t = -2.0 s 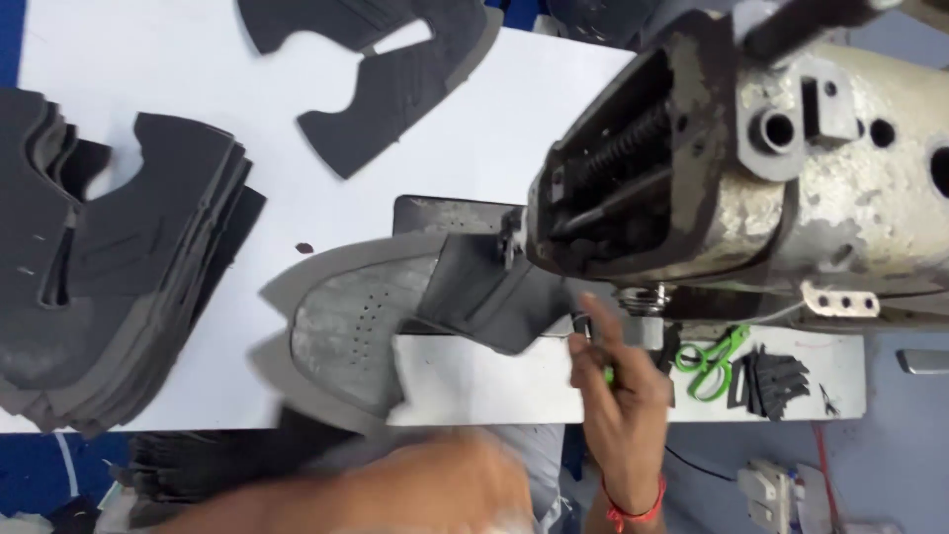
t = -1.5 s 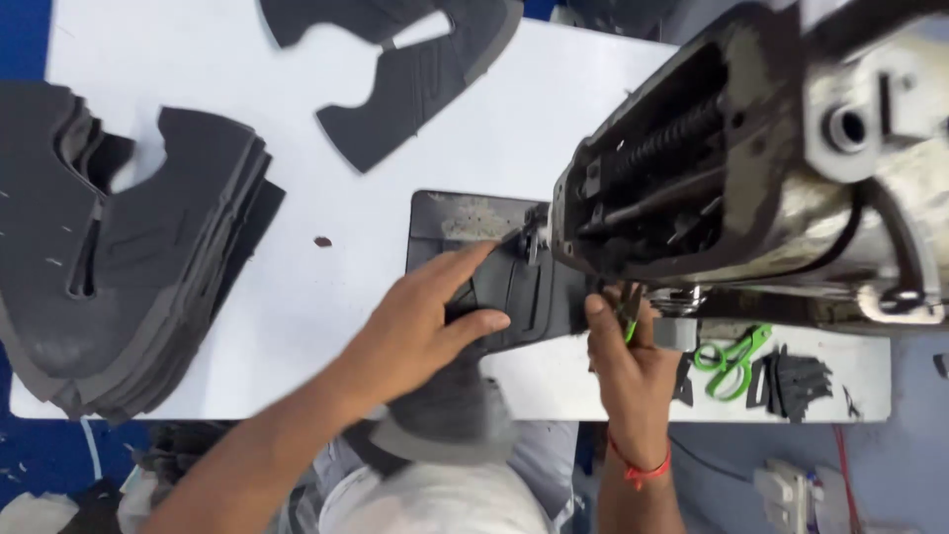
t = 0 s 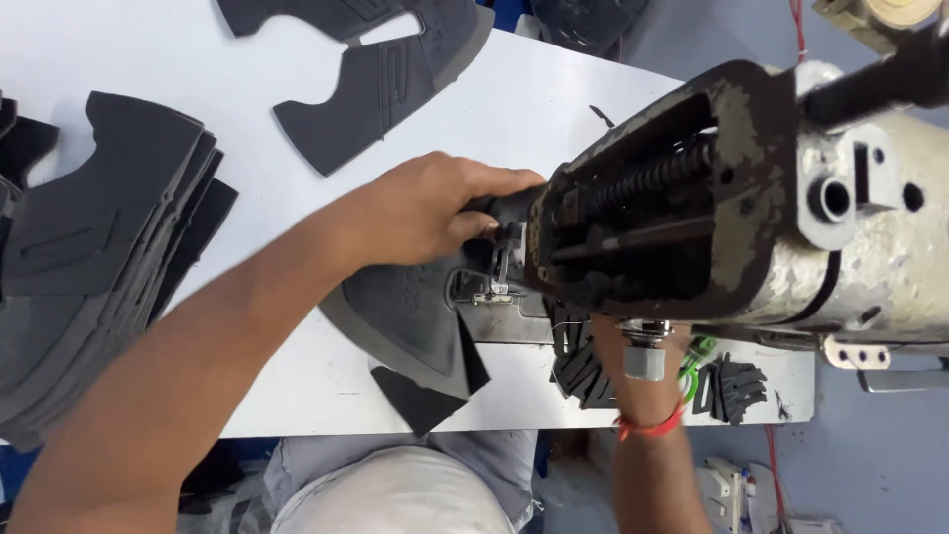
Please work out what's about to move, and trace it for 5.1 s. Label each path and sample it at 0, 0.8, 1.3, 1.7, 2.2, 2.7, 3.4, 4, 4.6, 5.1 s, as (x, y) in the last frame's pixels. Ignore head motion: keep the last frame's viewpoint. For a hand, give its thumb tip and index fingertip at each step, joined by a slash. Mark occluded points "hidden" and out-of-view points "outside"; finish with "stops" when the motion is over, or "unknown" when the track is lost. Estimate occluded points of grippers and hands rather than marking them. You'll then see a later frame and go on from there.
dark grey shoe upper: (437, 289) (483, 269) (482, 279) (473, 281) (470, 251) (482, 206) (494, 179) stops
dark grey shoe upper: (67, 237) (67, 237) (67, 237) (67, 237) (67, 237) (67, 237) (67, 237) outside outside outside
green thread snips: hidden (620, 328) (574, 369) (536, 387) (575, 334) (581, 306) (633, 295) (672, 287) (714, 415) (794, 523)
small black slotted patch: hidden hidden hidden hidden hidden hidden hidden hidden (681, 372) (775, 462)
left hand: (490, 221)/(536, 169) (495, 316)/(488, 280) (483, 283)/(471, 282) (476, 340)/(471, 248) (477, 294)/(478, 216) (482, 240)/(493, 170) (253, 213)/(208, 172) (139, 310)/(5, 293) outside outside/(356, 511)
right hand: (600, 290)/(605, 276) (585, 312)/(604, 319) (534, 354)/(555, 308) (494, 377)/(520, 326) (539, 312)/(548, 293) (556, 278)/(547, 289) (582, 268)/(591, 258) (649, 253)/(640, 256) (666, 382)/(666, 382) (727, 467)/(727, 478)

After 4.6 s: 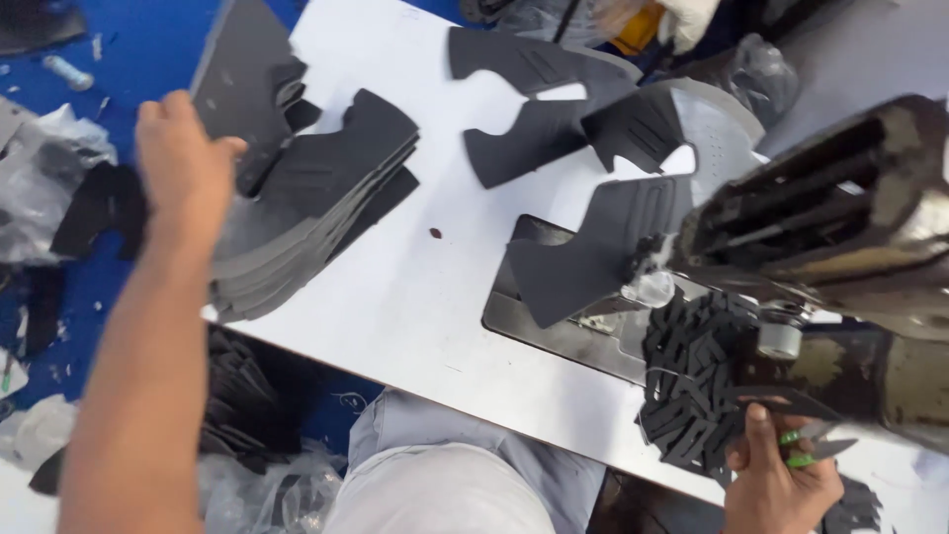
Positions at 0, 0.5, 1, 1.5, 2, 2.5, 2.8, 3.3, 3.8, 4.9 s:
dark grey shoe upper: (245, 171) (598, 433) (621, 415) (616, 410) (622, 412) (632, 374) (630, 299) (614, 258) (626, 256) (672, 223)
green thread snips: (808, 448) outside (651, 482) (643, 462) (653, 453) (634, 431) (637, 385) (644, 361) (657, 346) (784, 403)
small black slotted patch: (778, 400) (912, 483) (698, 392) (690, 384) (683, 385) (681, 335) (670, 262) (647, 219) (655, 218) (669, 179)
left hand: (240, 151)/(184, 114) (501, 412)/(493, 387) (581, 388)/(604, 350) (598, 396)/(606, 362) (594, 389)/(600, 358) (605, 367)/(593, 335) (612, 301)/(609, 291) (610, 273)/(597, 269) (626, 282)/(608, 239) (616, 266)/(599, 223)
right hand: (761, 408)/(760, 408) (819, 488)/(818, 499) (606, 456)/(621, 445) (606, 436)/(617, 427) (617, 436)/(614, 419) (594, 418)/(599, 390) (592, 373)/(602, 342) (598, 342)/(608, 316) (614, 325)/(635, 317) (746, 358)/(763, 356)

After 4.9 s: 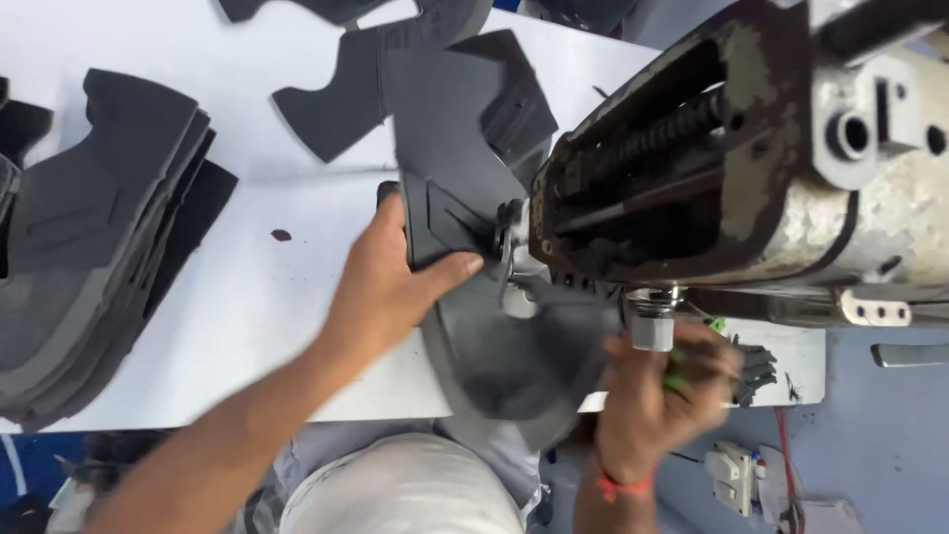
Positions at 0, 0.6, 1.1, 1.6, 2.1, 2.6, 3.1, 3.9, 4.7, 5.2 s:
dark grey shoe upper: (519, 104) (519, 104) (519, 104) (519, 104) (408, 200) (372, 289) (345, 350) (301, 113) stops
dark grey shoe upper: (489, 274) (491, 280) (497, 269) (502, 261) (462, 325) (462, 325) (462, 325) (486, 303) (473, 265) (489, 214)
green thread snips: (685, 371) hidden hidden (606, 392) (515, 435) (458, 349) (502, 349) (583, 350) (574, 312) (571, 290)
small black slotted patch: (463, 225) (450, 247) (447, 236) (445, 229) (398, 321) (398, 321) (398, 321) (475, 299) (463, 258) (488, 208)
left hand: (482, 269)/(454, 215) outside/(536, 431) unknown
right hand: (643, 327)/(657, 322) (576, 419)/(587, 416) unknown

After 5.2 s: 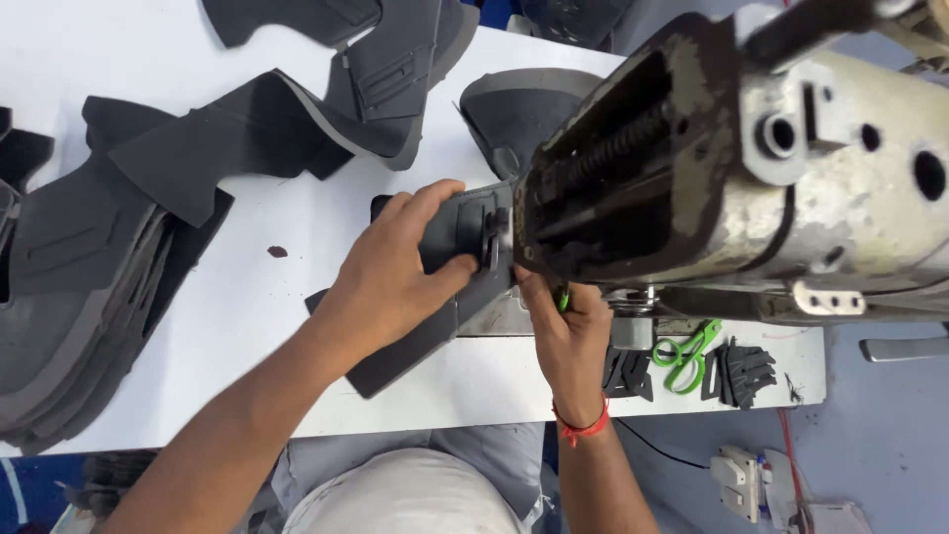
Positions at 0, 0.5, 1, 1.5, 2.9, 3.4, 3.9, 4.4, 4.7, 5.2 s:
dark grey shoe upper: (474, 230) (416, 314) (452, 335) (458, 327) (456, 283) (489, 259) (480, 276) (451, 281) (452, 264) (473, 230)
green thread snips: (564, 298) (611, 370) (575, 322) (579, 325) (580, 294) (581, 323) (581, 354) (560, 349) (587, 309) (593, 276)
small black slotted patch: (472, 225) (476, 314) (494, 312) (502, 306) (495, 215) hidden hidden hidden hidden hidden
left hand: (471, 271)/(456, 185) (462, 436)/(447, 448) (466, 321)/(461, 242) (469, 312)/(465, 243) (469, 239)/(480, 173) (495, 184)/(518, 161) (485, 300)/(474, 269) (457, 316)/(449, 239) (461, 289)/(461, 216) (468, 233)/(478, 158)
right hand: (527, 274)/(529, 269) (593, 341)/(597, 307) (535, 318)/(551, 272) (545, 314)/(555, 279) (546, 275)/(538, 279) (593, 283)/(599, 268) (536, 343)/(552, 300) (519, 338)/(537, 296) (551, 288)/(555, 271) (562, 249)/(556, 278)

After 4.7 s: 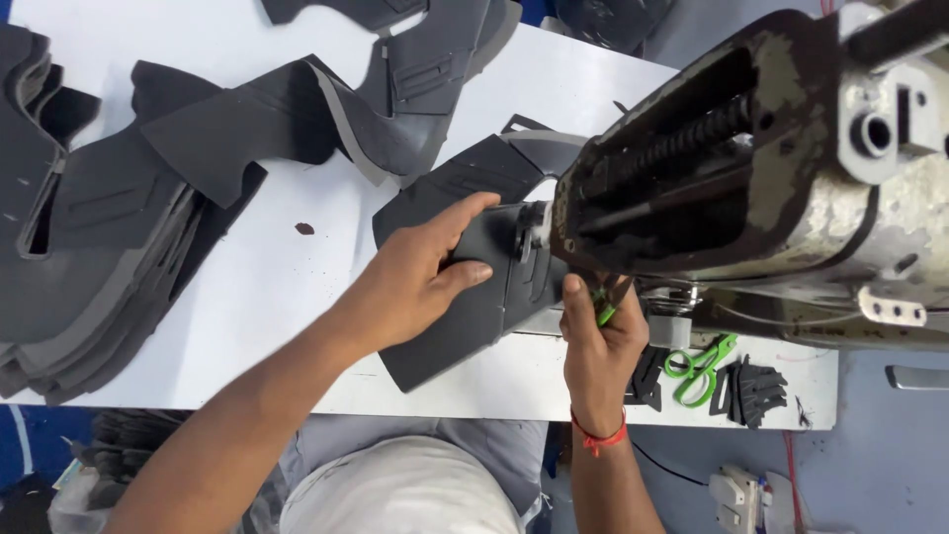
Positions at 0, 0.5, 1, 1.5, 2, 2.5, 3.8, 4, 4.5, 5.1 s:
dark grey shoe upper: (482, 245) (503, 214) (458, 230) (458, 230) (492, 199) (455, 195) stops
dark grey shoe upper: (62, 225) (62, 225) (62, 225) (62, 225) (62, 225) (14, 261) (558, 445) (510, 417) (490, 420) (486, 417)
green thread snips: (607, 304) (612, 274) (641, 293) (649, 293) (610, 366) (564, 355) (692, 484) (717, 510) (539, 440) (566, 433)
small black slotted patch: hidden hidden hidden hidden (556, 352) (522, 343) (610, 438) (626, 456) (517, 394) (509, 395)
left hand: (487, 272)/(492, 200) (498, 217)/(516, 143) (604, 518)/(618, 503) outside (395, 221)/(394, 172) outside (498, 474)/(507, 422) (507, 424)/(521, 363) (488, 417)/(507, 374) (476, 405)/(497, 351)
right hand: (573, 280)/(577, 264) (584, 245)/(575, 274) (626, 281)/(633, 274) (639, 286)/(649, 279) (581, 352)/(582, 343) (536, 350)/(534, 343) (801, 487)/(809, 497) (671, 477)/(693, 467) (544, 436)/(517, 406) (532, 419)/(548, 393)

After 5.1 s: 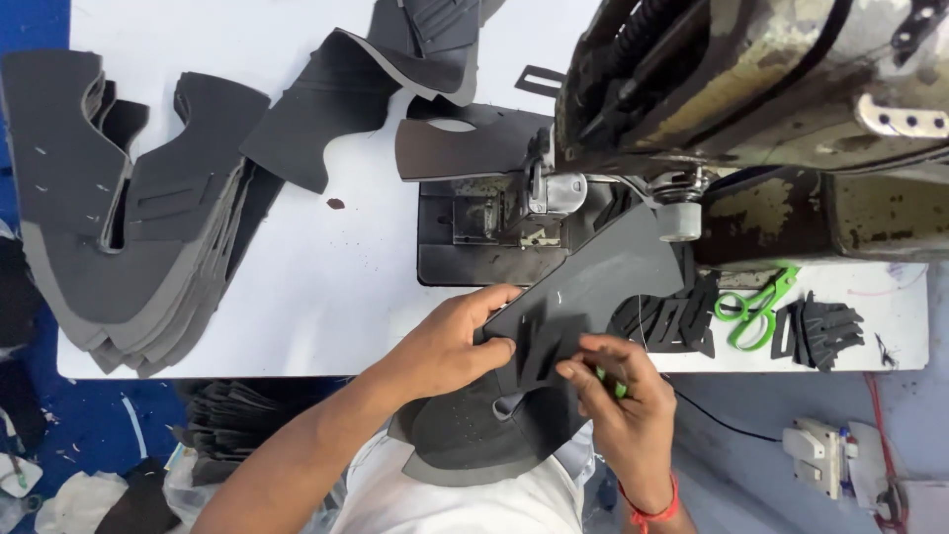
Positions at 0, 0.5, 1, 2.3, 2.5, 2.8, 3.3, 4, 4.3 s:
dark grey shoe upper: (526, 371) (529, 375) (529, 366) (492, 301) (485, 287) (481, 278) (484, 256) (493, 202) (503, 196)
green thread snips: (608, 380) (599, 365) (639, 366) (587, 313) (587, 297) (585, 285) (583, 261) (586, 223) (638, 246)
small black slotted patch: (546, 344) (536, 345) (529, 340) (511, 280) (506, 267) (503, 258) (507, 222) (514, 163) (491, 143)
left hand: (510, 349)/(530, 299) (533, 360)/(544, 311) (526, 346)/(531, 314) (521, 238)/(507, 249) (520, 221)/(502, 226) (517, 208)/(501, 213) (527, 211)/(499, 172) (508, 180)/(518, 112) (496, 182)/(480, 120)
right hand: (571, 367)/(587, 341) (556, 363)/(576, 342) (605, 353)/(595, 337) (532, 310)/(539, 271) (529, 293)/(538, 253) (530, 281)/(536, 242) (531, 254)/(553, 249) (543, 208)/(562, 209) (611, 221)/(625, 215)

